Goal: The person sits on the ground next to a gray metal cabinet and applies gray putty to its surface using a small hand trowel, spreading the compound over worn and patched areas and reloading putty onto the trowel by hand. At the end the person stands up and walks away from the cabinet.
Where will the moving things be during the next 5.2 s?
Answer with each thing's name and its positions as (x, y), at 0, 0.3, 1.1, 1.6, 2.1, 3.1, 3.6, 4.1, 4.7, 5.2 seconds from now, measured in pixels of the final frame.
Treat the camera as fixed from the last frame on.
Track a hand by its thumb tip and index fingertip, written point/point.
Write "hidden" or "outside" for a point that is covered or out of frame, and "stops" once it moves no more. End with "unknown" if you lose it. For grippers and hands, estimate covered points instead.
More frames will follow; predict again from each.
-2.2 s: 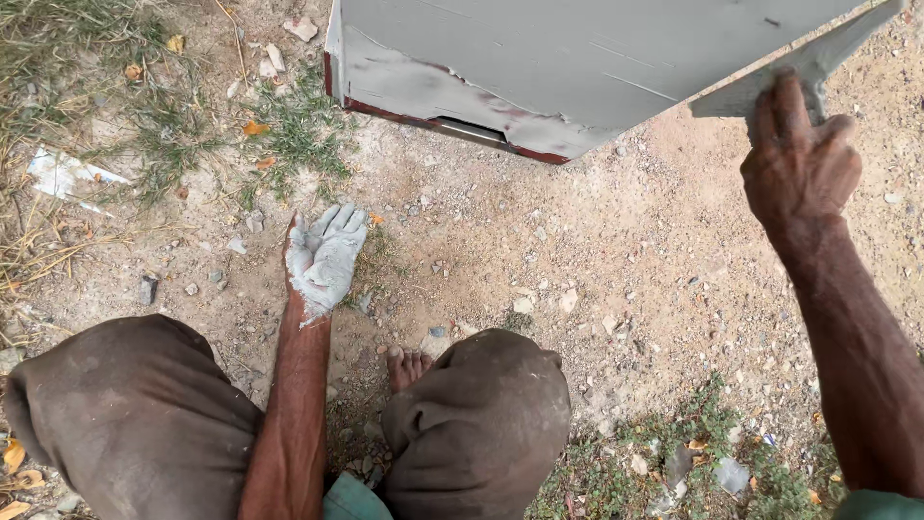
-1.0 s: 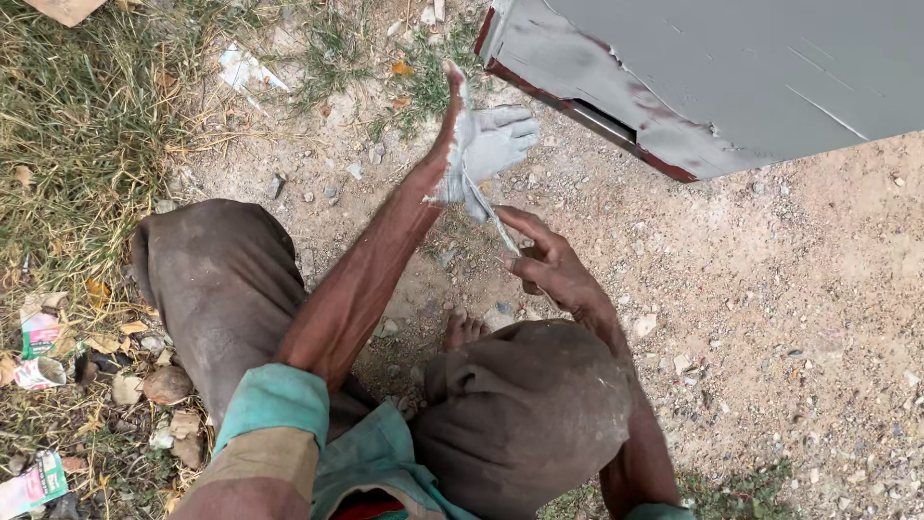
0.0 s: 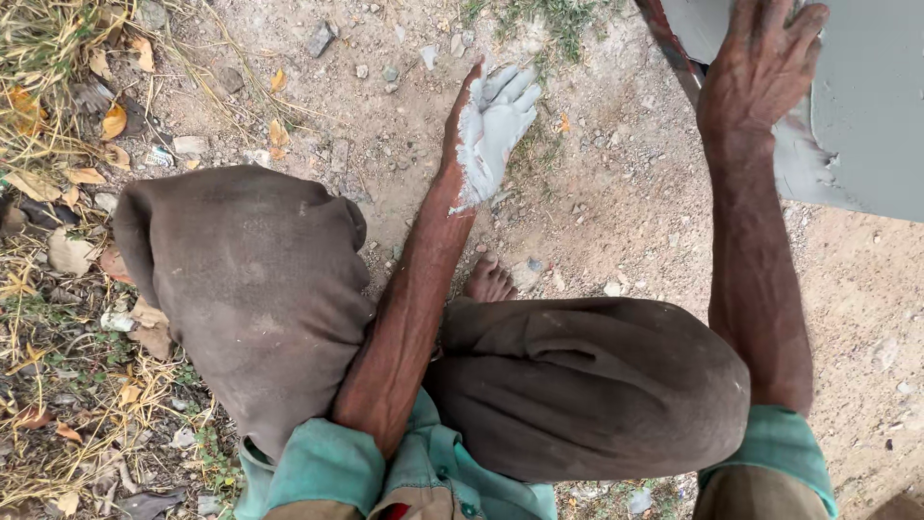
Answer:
T-shaped putty trowel: hidden hidden (781, 119) (803, 205) (715, 257) (600, 227) (773, 208) outside outside (913, 75)
left hand: (477, 49)/(524, 49) (479, 52)/(524, 58) (467, 47)/(492, 66) (462, 64)/(488, 88) (595, 124)/(600, 125) outside/(700, 67) outside (465, 25)/(518, 34) (473, 51)/(515, 54) (461, 42)/(498, 59)
right hand: (749, 47)/outside (735, 72)/outside (760, 177)/(779, 137) (774, 238)/(795, 213) (705, 287)/(706, 243) (639, 255)/(591, 201) (779, 239)/(776, 195) (872, 26)/outside (878, 6)/outside (877, 146)/(904, 80)

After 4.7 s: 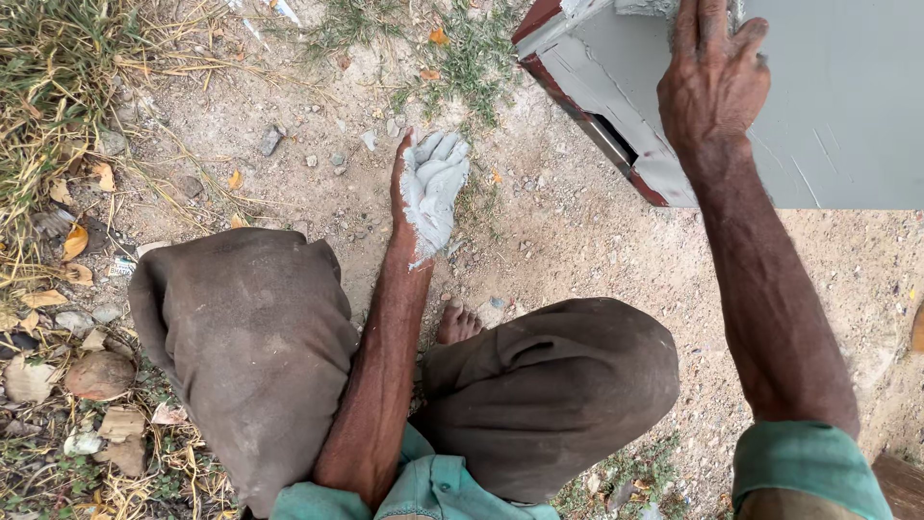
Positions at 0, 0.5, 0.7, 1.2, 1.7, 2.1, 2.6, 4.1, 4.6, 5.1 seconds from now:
T-shaped putty trowel: (679, 7) (744, 102) (779, 185) (714, 292) (519, 222) (602, 224) (571, 255) (644, 206) (724, 264) (529, 239)
left hand: (404, 131)/(440, 127) (392, 125)/(427, 132) (395, 130)/(424, 141) (543, 171)/(564, 184) (469, 127)/(509, 113) (457, 91)/(522, 93) (577, 153)/(569, 159) (423, 140)/(425, 159) (531, 146)/(530, 152) (490, 146)/(535, 137)
right hand: (703, 59)/(701, 2) (739, 156)/(739, 106) (762, 239)/(778, 191) (727, 327)/(710, 292) (512, 271)/(533, 206) (592, 258)/(592, 216) (565, 296)/(581, 256) (672, 203)/(647, 179) (738, 292)/(726, 269) (513, 299)/(542, 240)

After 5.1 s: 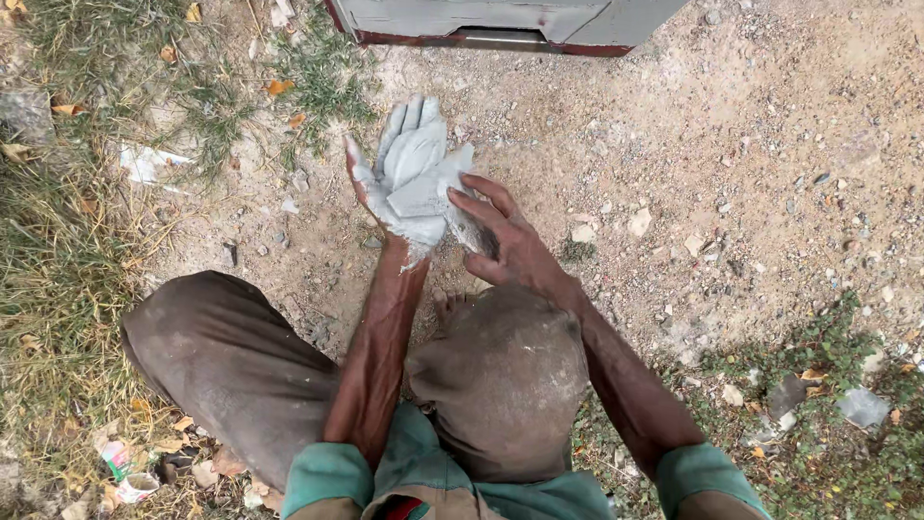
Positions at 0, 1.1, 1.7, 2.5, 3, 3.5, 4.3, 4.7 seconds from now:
T-shaped putty trowel: (448, 202) (589, 91) (676, 19) (497, 64) (568, 79) (457, 51) (451, 60) (448, 166)
left hand: (342, 151)/(401, 100) (353, 181)/(388, 183) (352, 179)/(390, 177) (302, 224)/(345, 215) (310, 209)/(354, 200) (294, 220)/(340, 204) (293, 178)/(331, 165) (318, 160)/(374, 116)
right hand: (475, 264)/(456, 197) (623, 91)/(582, 72) outside (531, 23)/(554, 19) (547, 100)/(596, 63) (440, 41)/(507, 23) (432, 78)/(471, 32) (451, 226)/(434, 178)

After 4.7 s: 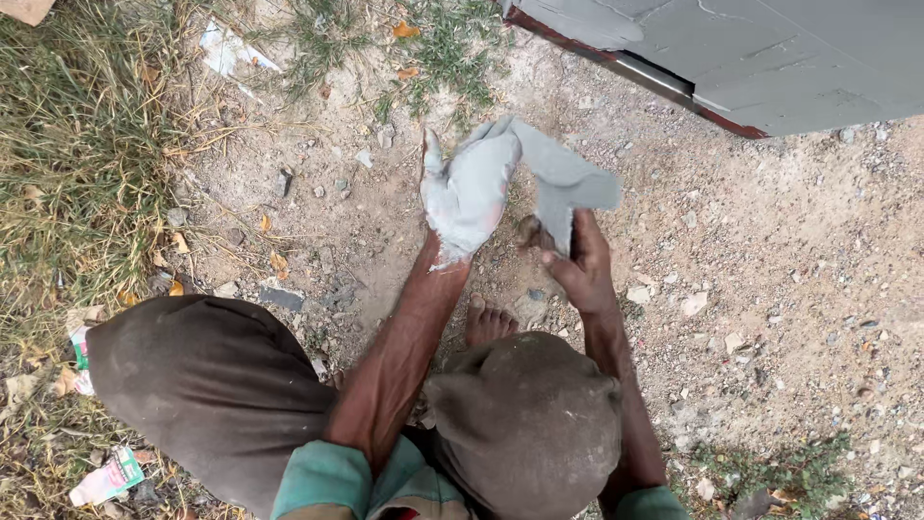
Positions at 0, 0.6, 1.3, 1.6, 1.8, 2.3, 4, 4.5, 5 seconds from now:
T-shaped putty trowel: (559, 191) (481, 207) (617, 104) (606, 128) (598, 147) (490, 208) (646, 38) (552, 113) (560, 64)
left hand: (421, 128)/(496, 106) (434, 63)/(488, 78) (341, 168)/(381, 162) (365, 146)/(395, 140) (402, 129)/(442, 125) (373, 147)/(446, 85) (332, 135)/(379, 127) (336, 150)/(381, 140) (331, 151)/(378, 140)
right hand: (536, 251)/(537, 196) (510, 276)/(500, 214) (647, 76)/(690, 74) unknown

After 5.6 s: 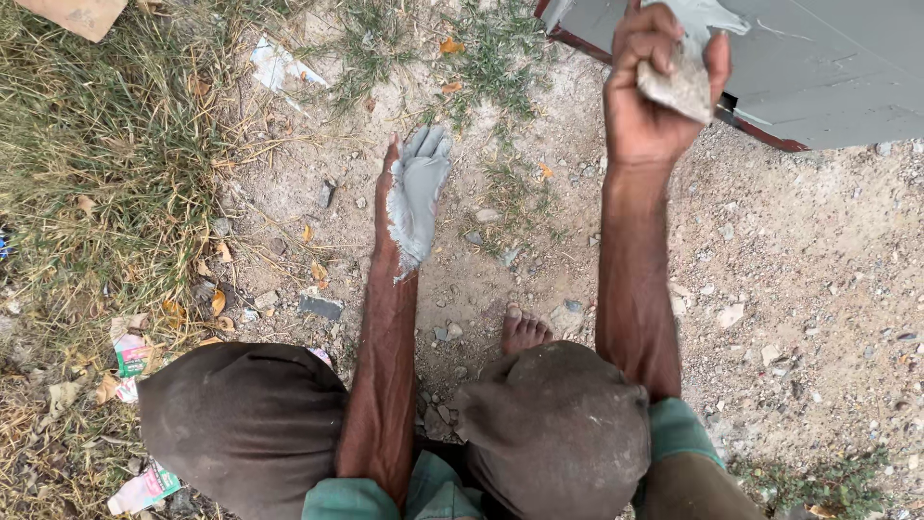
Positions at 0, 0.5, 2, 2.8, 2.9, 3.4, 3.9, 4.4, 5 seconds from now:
T-shaped putty trowel: (684, 43) (515, 204) (912, 154) (737, 232) (761, 192) outside outside outside outside
left hand: (388, 137)/(423, 124) (421, 114)/(491, 81) (456, 154)/(506, 150) (412, 122)/(491, 93) (398, 135)/(467, 104) (383, 179)/(434, 145) (395, 187)/(443, 158) (384, 182)/(430, 158) (448, 166)/(494, 154)
right hand: (717, 53)/(664, 20) (530, 266)/(535, 200) (826, 194)/outside (762, 256)/(721, 215) (758, 235)/(763, 169) (713, 14)/outside (718, 15)/outside (773, 43)/outside outside

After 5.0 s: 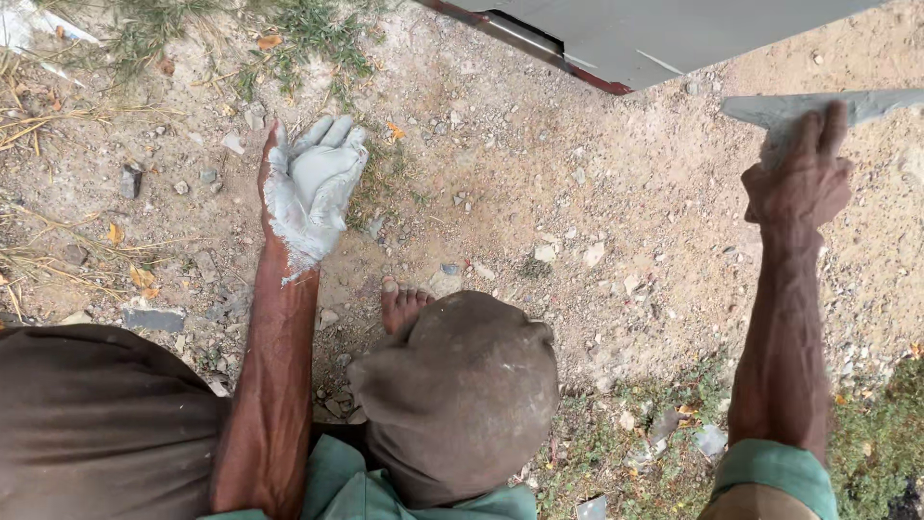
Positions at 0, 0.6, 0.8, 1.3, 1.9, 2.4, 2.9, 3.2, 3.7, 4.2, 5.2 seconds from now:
T-shaped putty trowel: (797, 124) (412, 201) (393, 183) (501, 187) outside outside outside (496, 180) (494, 192) (601, 154) (574, 209)
left hand: (273, 129)/(334, 115) (326, 120)/(388, 86) (242, 106)/(316, 51) (280, 110)/(376, 77) (240, 123)/(301, 88) (249, 134)/(307, 102) (250, 99)/(316, 66) (306, 130)/(391, 106) (272, 108)/(367, 65) (229, 156)/(298, 137) (362, 151)/(412, 160)
right hand: (773, 175)/(800, 127) (436, 243)/(435, 171) (418, 243)/(396, 168) (520, 193)/(485, 171) outside outside (530, 91)/outside (496, 221)/(473, 161) (491, 231)/(508, 179) (636, 134)/(637, 118) (590, 238)/(570, 218)

